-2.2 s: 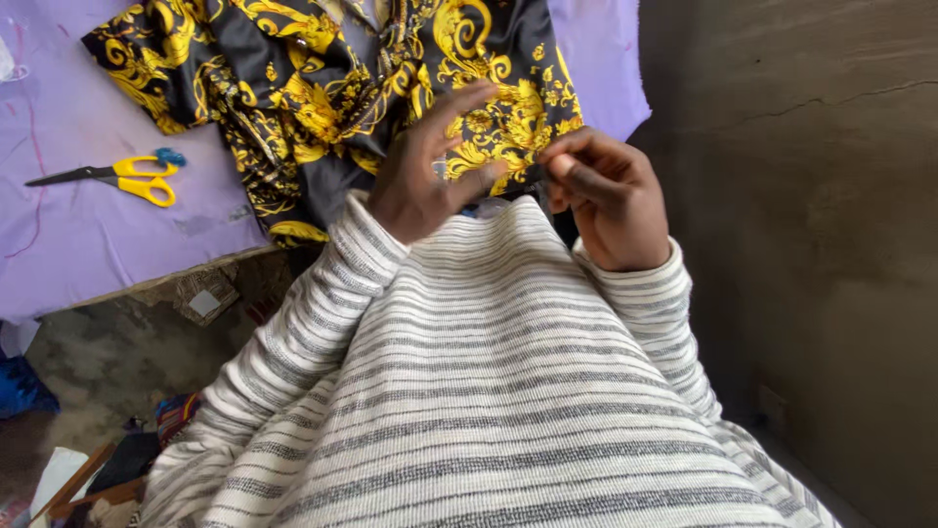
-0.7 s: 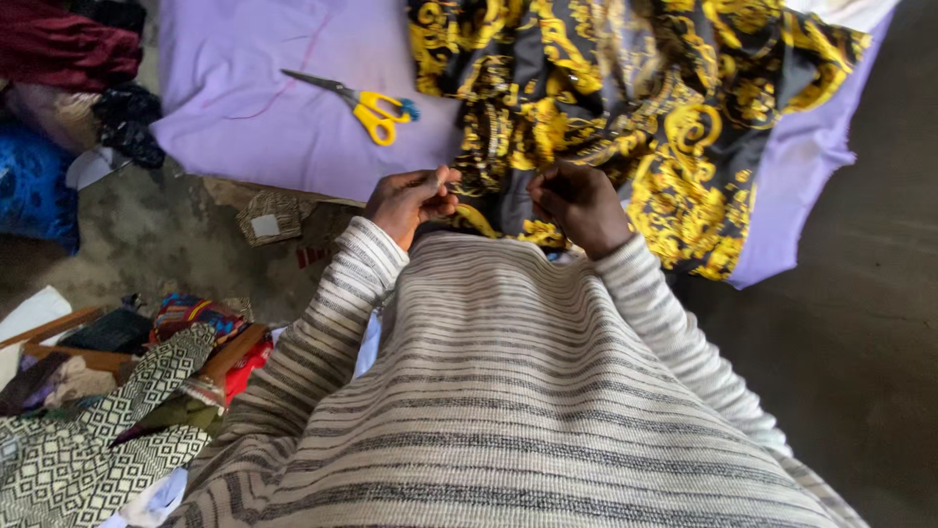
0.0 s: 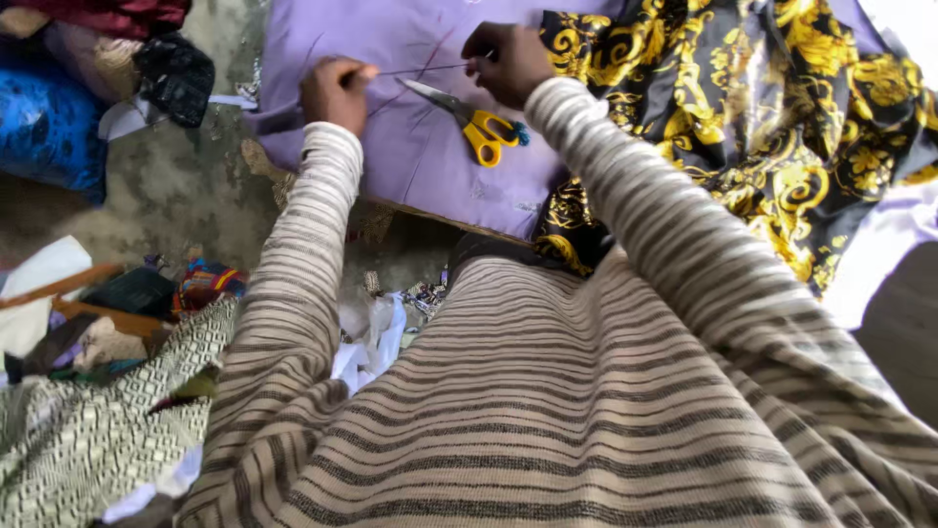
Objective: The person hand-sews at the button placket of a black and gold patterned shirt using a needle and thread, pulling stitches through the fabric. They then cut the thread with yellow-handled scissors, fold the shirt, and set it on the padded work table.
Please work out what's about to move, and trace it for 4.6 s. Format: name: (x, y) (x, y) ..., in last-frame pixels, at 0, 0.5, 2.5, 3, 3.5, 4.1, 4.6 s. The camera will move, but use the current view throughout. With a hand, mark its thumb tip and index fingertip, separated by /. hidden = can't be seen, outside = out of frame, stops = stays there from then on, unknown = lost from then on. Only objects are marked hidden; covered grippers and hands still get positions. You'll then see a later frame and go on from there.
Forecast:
black and gold patterned shirt: (725, 125) (725, 125) (781, 182) (795, 190) (812, 198) (730, 196) (695, 209)
left hand: (394, 41)/(372, 50) (439, 71)/(394, 32) unknown
right hand: (449, 51)/(442, 42) (654, 199)/(664, 182) (920, 74)/(920, 76) unknown

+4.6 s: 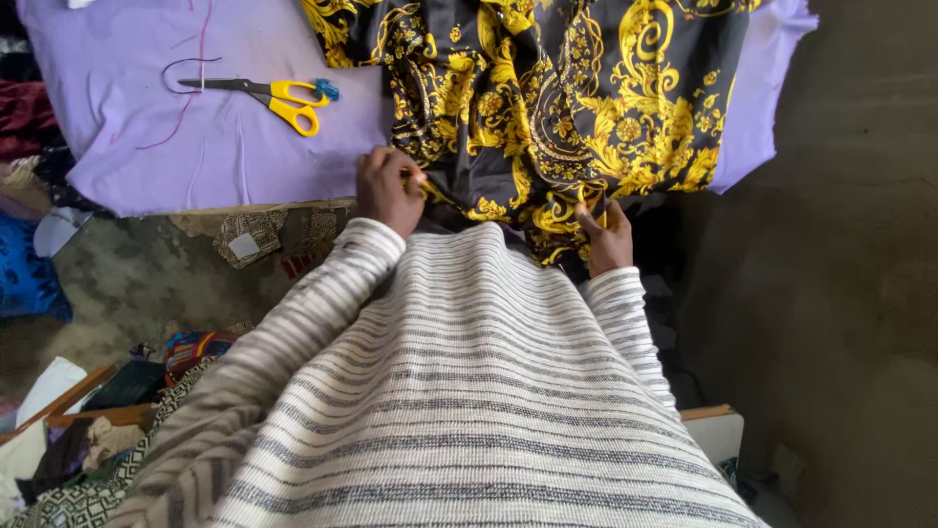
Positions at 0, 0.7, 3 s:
black and gold patterned shirt: (550, 95) (532, 64) (526, 55)
left hand: (422, 171)/(414, 168) outside unknown
right hand: (586, 185)/(580, 180) (545, 83)/(568, 55) outside

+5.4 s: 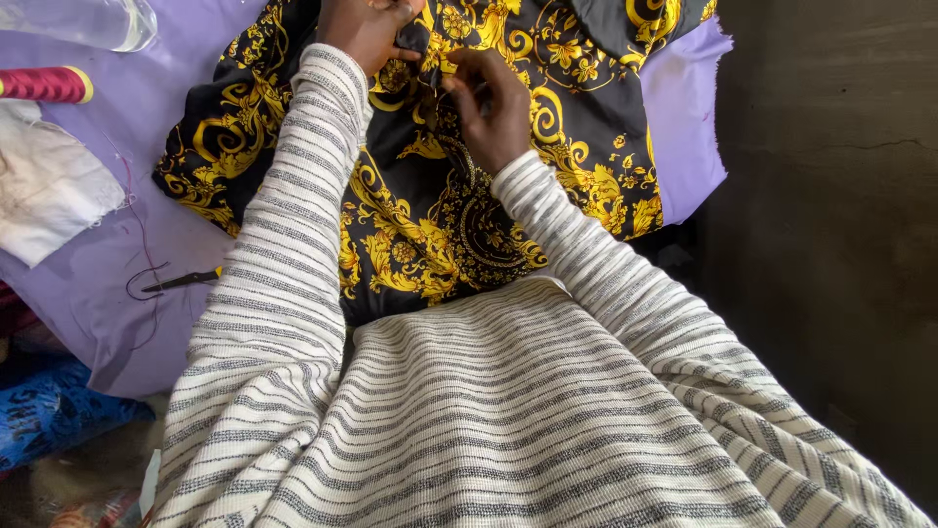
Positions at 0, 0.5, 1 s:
right hand: (433, 63)/(438, 37) (430, 56)/(422, 2) (464, 10)/outside

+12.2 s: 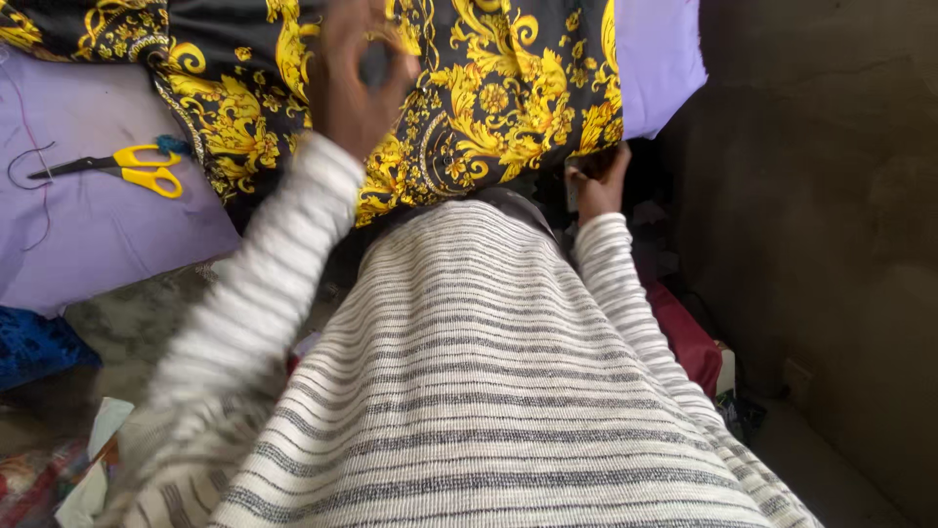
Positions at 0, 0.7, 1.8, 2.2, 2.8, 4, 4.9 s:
black and gold patterned shirt: (425, 73) (398, 10) outside (394, 3) (404, 0) outside outside
left hand: (451, 50)/(407, 55) (297, 172)/(296, 185) (473, 55)/outside (483, 72)/outside (480, 74)/(468, 4) outside unknown
right hand: (567, 158)/(606, 110) (596, 139)/(593, 155) outside outside outside outside outside

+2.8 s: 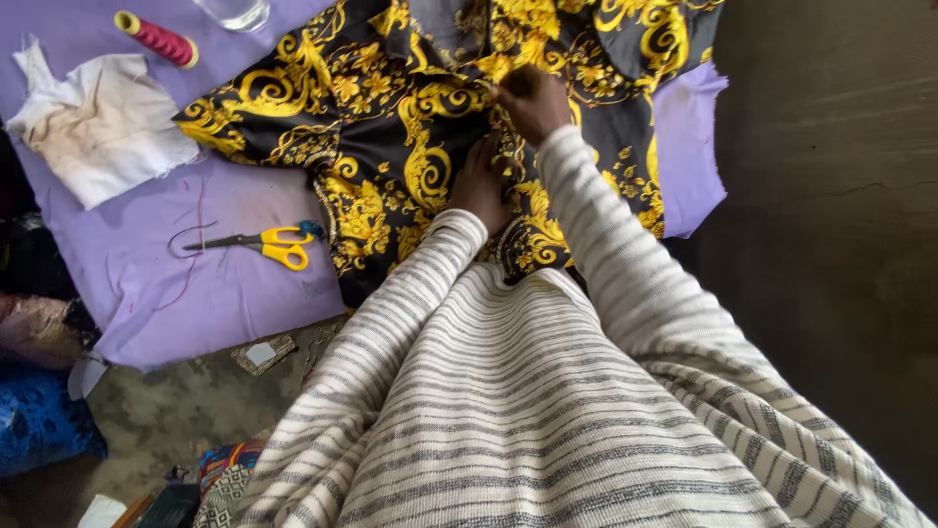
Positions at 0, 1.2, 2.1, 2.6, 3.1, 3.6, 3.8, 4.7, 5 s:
black and gold patterned shirt: (476, 132) (443, 129) (428, 120) (445, 123) (460, 122) (425, 138) (429, 143) (476, 130) (478, 122)
left hand: (532, 185)/(526, 136) (602, 93)/(587, 59) unknown
right hand: (477, 78)/(494, 71) (682, 10)/outside (626, 80)/(645, 83) (673, 9)/(698, 3) (663, 7)/(675, 8) (563, 148)/(569, 128) (556, 187)/(557, 158) (551, 158)/(568, 109) (400, 188)/(371, 124)

